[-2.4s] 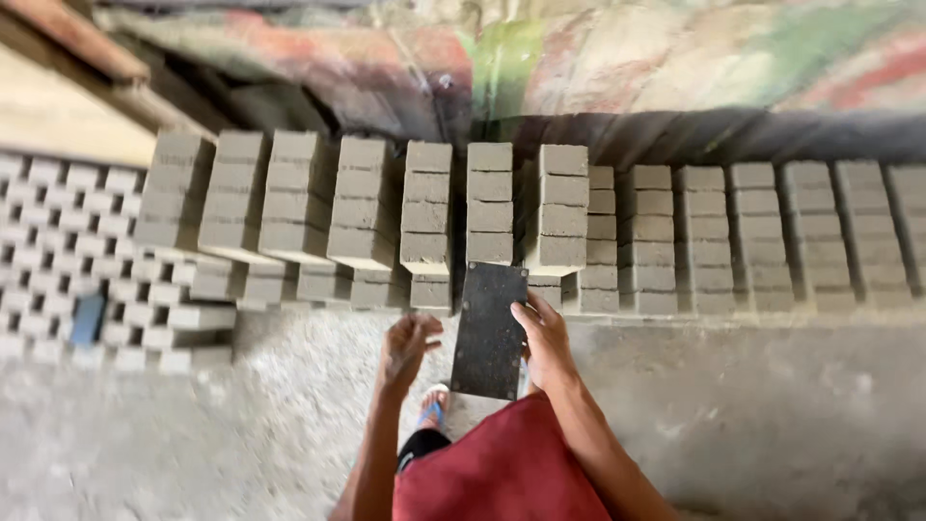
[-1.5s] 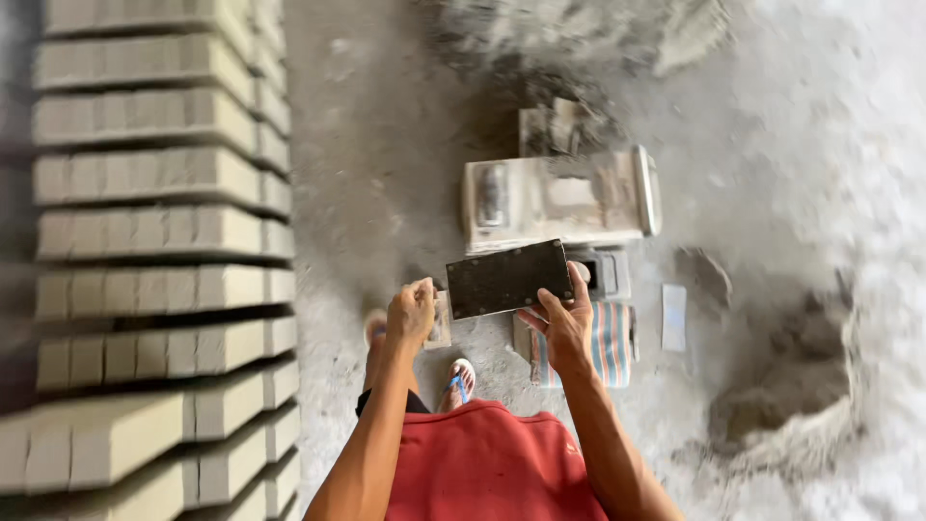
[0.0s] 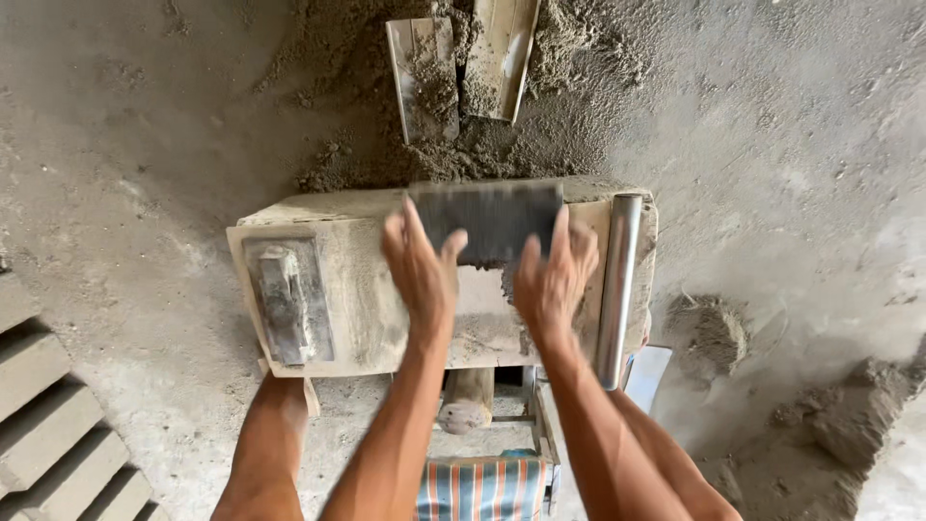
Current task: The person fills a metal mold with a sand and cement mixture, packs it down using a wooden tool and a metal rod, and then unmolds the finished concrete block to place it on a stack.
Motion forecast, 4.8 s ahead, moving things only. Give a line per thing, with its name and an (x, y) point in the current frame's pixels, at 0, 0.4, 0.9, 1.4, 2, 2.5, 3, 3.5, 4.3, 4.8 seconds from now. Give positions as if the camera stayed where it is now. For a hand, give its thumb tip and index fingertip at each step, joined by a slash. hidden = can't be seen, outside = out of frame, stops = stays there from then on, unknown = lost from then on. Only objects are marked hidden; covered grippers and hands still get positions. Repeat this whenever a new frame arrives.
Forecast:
black rectangular base plate: (486, 221) (467, 293) stops
metal mold with handles: (485, 394) (485, 394) (485, 394) (485, 394) (472, 464) (471, 306) (473, 291) stops
flat ridged scraper: (424, 80) (424, 80) (424, 80) (424, 80) (424, 80) (424, 80) (424, 80) (240, 23) (291, 77) (378, 53)
flat ridged scraper: (501, 55) (501, 55) (501, 55) (501, 55) (501, 55) (501, 55) (501, 55) outside outside (494, 59)
left hand: (466, 249)/(409, 216) (444, 326)/(392, 290) (414, 379)/(392, 371) (396, 365)/(381, 360) (339, 445)/(352, 456) (321, 310)/(341, 305) (388, 90)/(378, 95) (231, 23)/(228, 27) (281, 67)/(282, 72) (387, 75)/(380, 61)
right hand: (538, 252)/(563, 220) (519, 324)/(540, 296) (561, 370)/(560, 356) (556, 381)/(558, 359) (607, 455)/(590, 477) (609, 299)/(597, 312) (549, 99)/(547, 98) outside (612, 1)/outside (471, 99)/(471, 90)

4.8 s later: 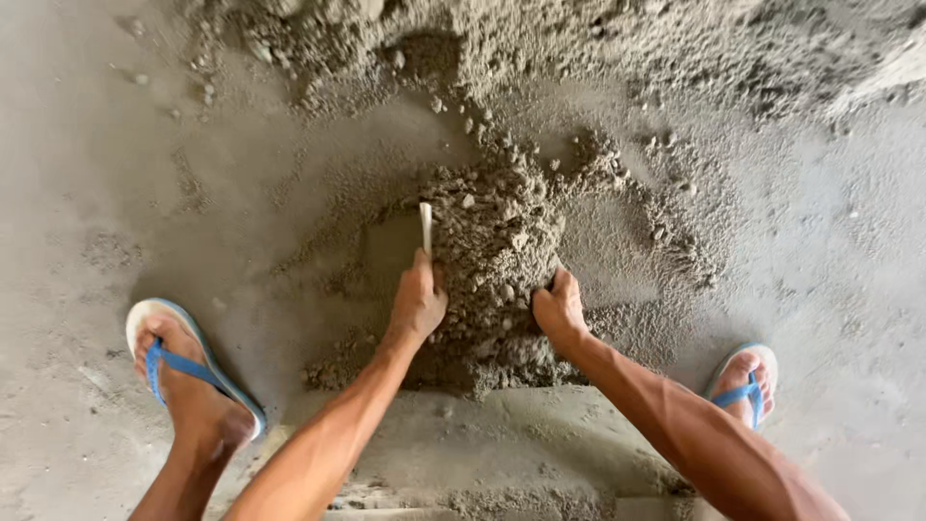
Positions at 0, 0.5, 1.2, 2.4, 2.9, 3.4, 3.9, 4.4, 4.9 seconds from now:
flat ridged scraper: (427, 249) (433, 286) outside (398, 341) (384, 355) outside outside outside outside
flat ridged scraper: (557, 260) (653, 286) outside (575, 293) (528, 313) (571, 462) (567, 489) outside outside
left hand: (440, 282)/(430, 261) (446, 412)/(432, 359) outside (402, 382)/(390, 347) (386, 411)/(361, 357) outside outside outside outside
right hand: (533, 307)/(530, 293) (650, 487)/(644, 450) outside (602, 323)/(598, 302) (539, 367)/(524, 333) outside outside outside outside

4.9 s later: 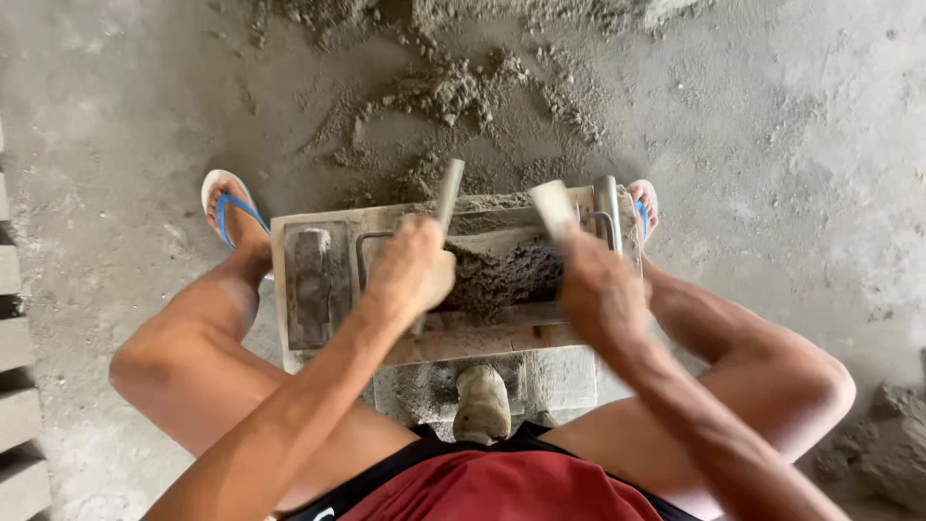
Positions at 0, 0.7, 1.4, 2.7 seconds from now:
flat ridged scraper: (440, 232) (413, 117) (355, 199) (495, 259)
flat ridged scraper: (564, 229) (566, 156) (486, 178) (514, 307)
left hand: (439, 275)/(429, 253) (411, 148)/(409, 138) (355, 203)/(351, 207) (476, 263)/(511, 248)
right hand: (603, 289)/(582, 233) (595, 170)/(605, 170) (490, 179)/(485, 173) (569, 296)/(556, 303)

